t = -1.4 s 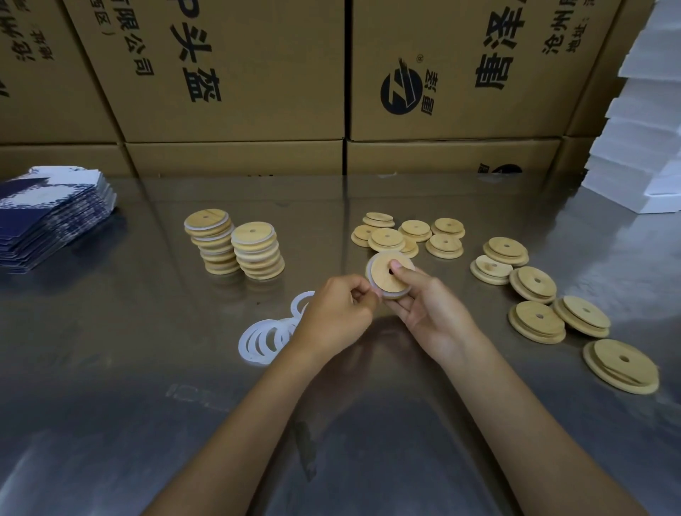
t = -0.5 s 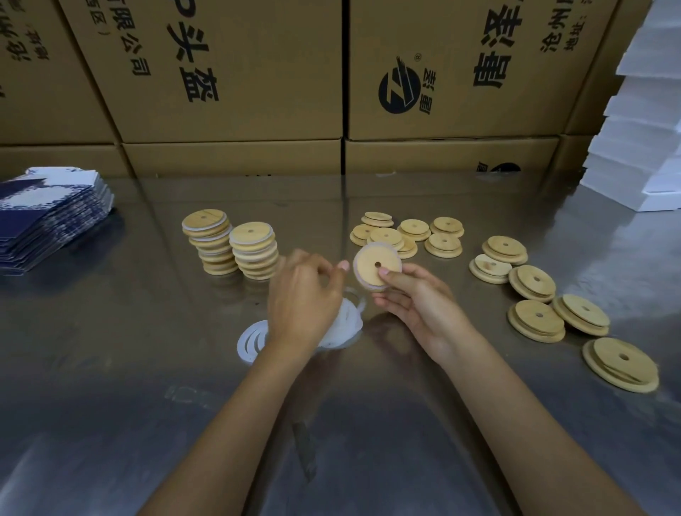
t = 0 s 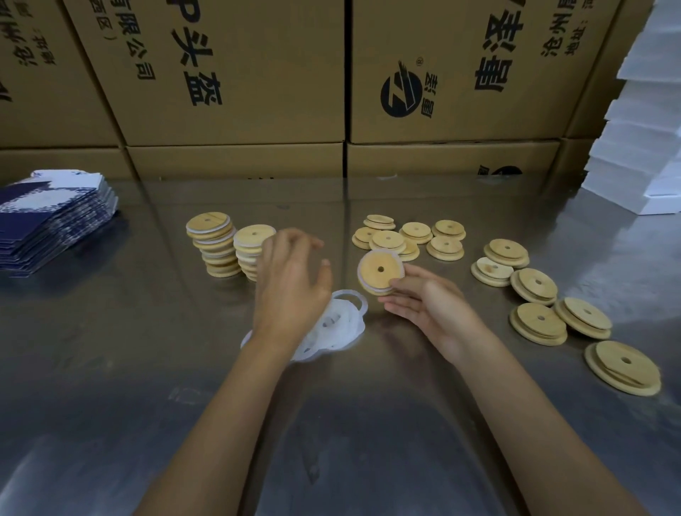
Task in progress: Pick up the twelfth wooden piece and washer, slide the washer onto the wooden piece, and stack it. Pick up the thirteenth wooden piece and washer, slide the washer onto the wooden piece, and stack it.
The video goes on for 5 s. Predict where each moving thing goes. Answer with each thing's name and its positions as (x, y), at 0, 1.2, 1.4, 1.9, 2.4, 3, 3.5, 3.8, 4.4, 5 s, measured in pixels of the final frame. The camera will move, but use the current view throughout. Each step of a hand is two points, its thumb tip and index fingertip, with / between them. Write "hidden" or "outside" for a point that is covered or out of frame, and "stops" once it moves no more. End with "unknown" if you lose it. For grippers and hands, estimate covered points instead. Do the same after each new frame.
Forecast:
round wooden lid with washer: (381, 271) (366, 270) (341, 250) (257, 229) stops
round wooden lid: (387, 240) (387, 240) (387, 240) (387, 240) (387, 240) (387, 240) (387, 262) (386, 280) (385, 297) (378, 280)
white ring washer: hidden hidden hidden hidden hidden hidden hidden hidden (346, 302) (376, 300)
left hand: (325, 261)/(319, 245) (382, 286)/(360, 239) (352, 264)/(332, 222) (259, 246)/(250, 230) (255, 249)/(252, 234) (343, 288)/(350, 271) (339, 284)/(346, 268) (337, 291)/(347, 288) (330, 288)/(342, 291) (366, 282)/(372, 282)
right hand: (390, 284)/(384, 266) (387, 264)/(379, 258) (386, 261)/(376, 254) (387, 260)/(376, 268) (412, 273)/(401, 265) (399, 274)/(404, 238) (390, 269)/(397, 262) (395, 272)/(402, 263) (385, 284)/(392, 286) (386, 268)/(370, 270)

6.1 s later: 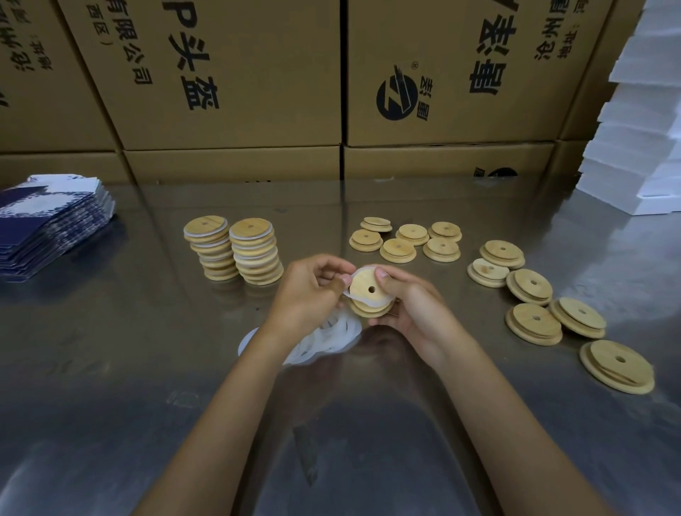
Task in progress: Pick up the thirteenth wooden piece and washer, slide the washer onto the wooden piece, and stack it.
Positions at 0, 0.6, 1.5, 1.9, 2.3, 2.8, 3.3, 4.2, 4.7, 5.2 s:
round wooden lid: (371, 290) (365, 275) (376, 286) (374, 280) (379, 280) (377, 280) (384, 276) (370, 285) (373, 275) (346, 268)
white ring washer: (369, 286) (365, 272) (375, 285) (373, 279) (378, 280) (377, 280) (383, 277) (370, 285) (374, 275) (346, 268)
left hand: (347, 278)/(355, 272) (344, 274)/(342, 275) (355, 270)/(353, 279) (343, 273)/(347, 278) (352, 275)/(354, 280) (352, 277)/(354, 290) (360, 280)/(368, 288) (347, 267)/(348, 279) (360, 281)/(354, 287) (337, 271)/(328, 256)
right hand: (375, 275)/(356, 274) (375, 271)/(364, 263) (374, 273)/(362, 269) (375, 271)/(367, 268) (381, 269)/(369, 266) (376, 270)/(373, 267) (381, 268)/(379, 264) (369, 282)/(361, 270) (373, 275)/(377, 269) (375, 267)/(364, 282)

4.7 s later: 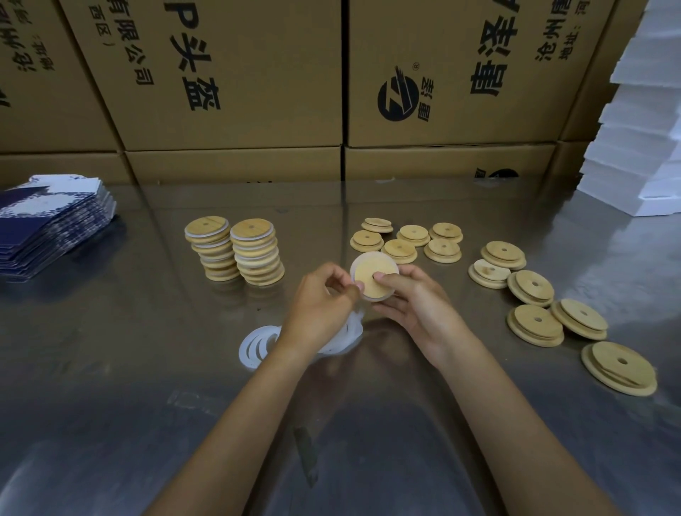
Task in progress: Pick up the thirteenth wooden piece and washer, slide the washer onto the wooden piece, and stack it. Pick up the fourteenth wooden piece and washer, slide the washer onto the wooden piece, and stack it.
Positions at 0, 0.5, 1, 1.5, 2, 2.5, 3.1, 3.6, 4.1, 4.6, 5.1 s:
round wooden lid: (375, 276) (348, 268) (306, 276) (294, 274) stops
round wooden lid: (535, 325) (535, 325) (535, 325) (535, 325) (535, 325) (537, 323) hidden hidden (397, 324) (386, 321) (401, 285)
white ring washer: (375, 276) (347, 269) (306, 276) hidden hidden hidden hidden hidden hidden hidden hidden
white ring washer: hidden hidden hidden hidden hidden hidden hidden hidden (353, 309) (352, 311) (352, 282)
left hand: (361, 282)/(355, 287) (338, 272)/(329, 257) (304, 286)/(299, 266) (322, 283)/(320, 277) (318, 284)/(314, 275) (338, 285)/(333, 271) (321, 297)/(337, 282) (342, 295)/(338, 292) (342, 296)/(346, 299) (353, 301)/(357, 295) (351, 274)/(340, 272)
right hand: (374, 276)/(378, 270) (376, 268)/(365, 282) (381, 269)/(369, 284) (396, 277)/(382, 284) (443, 271)/(437, 268) (441, 292)/(477, 272) (445, 282)/(463, 284) (400, 283)/(407, 287) (385, 307)/(397, 305) (378, 328)/(381, 303) (397, 278)/(399, 267)

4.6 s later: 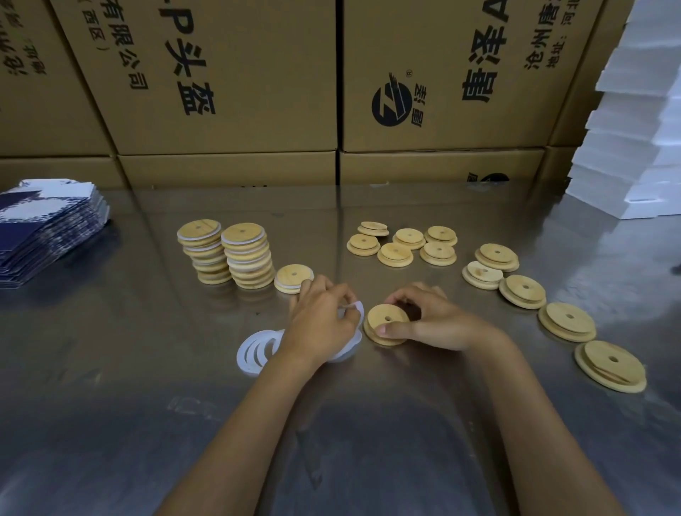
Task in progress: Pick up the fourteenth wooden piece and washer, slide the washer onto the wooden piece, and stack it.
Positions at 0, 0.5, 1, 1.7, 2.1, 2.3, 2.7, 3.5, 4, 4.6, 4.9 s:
round wooden lid: (386, 323) (400, 288) (377, 296) (370, 298) (369, 295) (369, 296) (371, 298) (373, 281) (372, 295) (375, 286) (372, 286)
white ring washer: (350, 314) (351, 286) (371, 294) (369, 299) (366, 290) (366, 293) (367, 295) (371, 280) (371, 295) (374, 286) (371, 286)
left hand: (352, 304)/(355, 298) (350, 277)/(339, 276) (375, 280)/(378, 278) (361, 285)/(358, 274) (352, 275)/(352, 273) (350, 277)/(356, 272) (348, 283)/(352, 279) (352, 284)/(349, 283) (356, 279)/(357, 280) (350, 277)/(354, 281) (350, 278)/(350, 280)
right hand: (377, 330)/(379, 306) (395, 281)/(396, 270) (382, 260)/(353, 279) (364, 298)/(350, 281) (368, 296)/(354, 280) (370, 289)/(355, 280) (371, 283)/(356, 280) (378, 271)/(363, 264) (361, 288)/(355, 279) (372, 277)/(364, 272) (370, 280)/(367, 274)

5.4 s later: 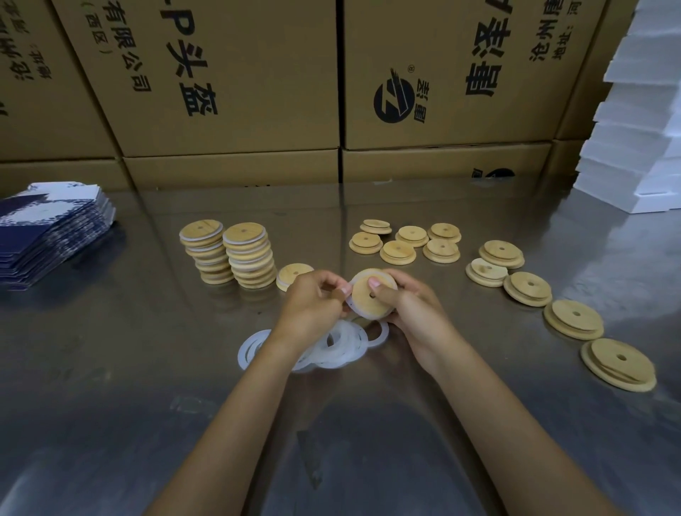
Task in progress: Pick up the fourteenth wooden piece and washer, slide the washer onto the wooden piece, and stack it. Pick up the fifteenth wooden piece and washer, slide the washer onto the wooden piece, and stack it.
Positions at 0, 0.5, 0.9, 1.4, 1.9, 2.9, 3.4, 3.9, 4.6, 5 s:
round wooden lid: (372, 294) (373, 287) (367, 294) (377, 285) (379, 289) (392, 276) (373, 284) (373, 279) (296, 271) (296, 267)
white ring washer: (371, 294) (372, 287) (368, 294) (377, 285) (378, 289) (391, 276) (373, 284) (373, 279) (296, 271) hidden
left hand: (344, 286)/(349, 292) (353, 281)/(351, 286) (341, 278)/(350, 280) (347, 276)/(354, 279) (352, 283)/(357, 287) (366, 283)/(370, 292) (348, 279)/(351, 280) (378, 292)/(354, 269) (303, 284)/(293, 269) (294, 285)/(290, 264)
right hand: (371, 285)/(361, 282) (371, 281)/(363, 276) (362, 288)/(355, 282) (374, 280)/(363, 274) (371, 279)/(367, 277) (390, 265)/(382, 262) (370, 283)/(367, 283) (372, 281)/(380, 281) (379, 270)/(367, 271) (399, 277)/(398, 267)

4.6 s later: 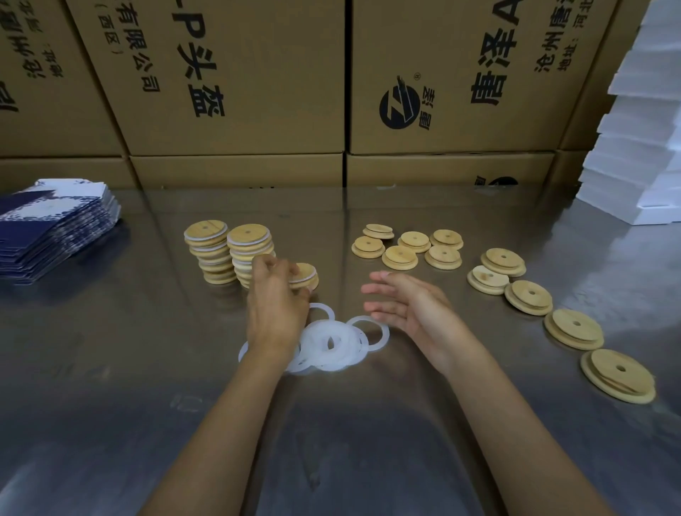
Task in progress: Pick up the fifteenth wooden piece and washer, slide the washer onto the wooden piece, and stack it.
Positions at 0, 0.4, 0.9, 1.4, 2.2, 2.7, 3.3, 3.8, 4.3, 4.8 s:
pale round wooden lid: (488, 280) (488, 280) (476, 277) (424, 297) (386, 289) (368, 309) (377, 303) (371, 287) (371, 298) (378, 290)
white ring washer: (367, 333) (367, 333) (367, 333) (367, 333) (385, 304) (369, 298) (374, 295) (371, 285) (372, 297) (378, 289)
left hand: (305, 287)/(296, 272) (297, 287)/(293, 266) (316, 289)/(317, 269) (332, 290)/(334, 268) (371, 286)/(375, 287) (354, 279)/(362, 278) (349, 288)/(358, 285) (357, 291)/(353, 282) (359, 283)/(359, 280) (352, 288)/(356, 289)
right hand: (382, 275)/(369, 276) (401, 282)/(400, 273) (444, 293)/(467, 276) (423, 288)/(433, 296) (389, 276)/(373, 278) (363, 289)/(347, 289) (381, 279)/(359, 288) (383, 274)/(368, 273) (368, 286)/(363, 282) (375, 285)/(372, 275)

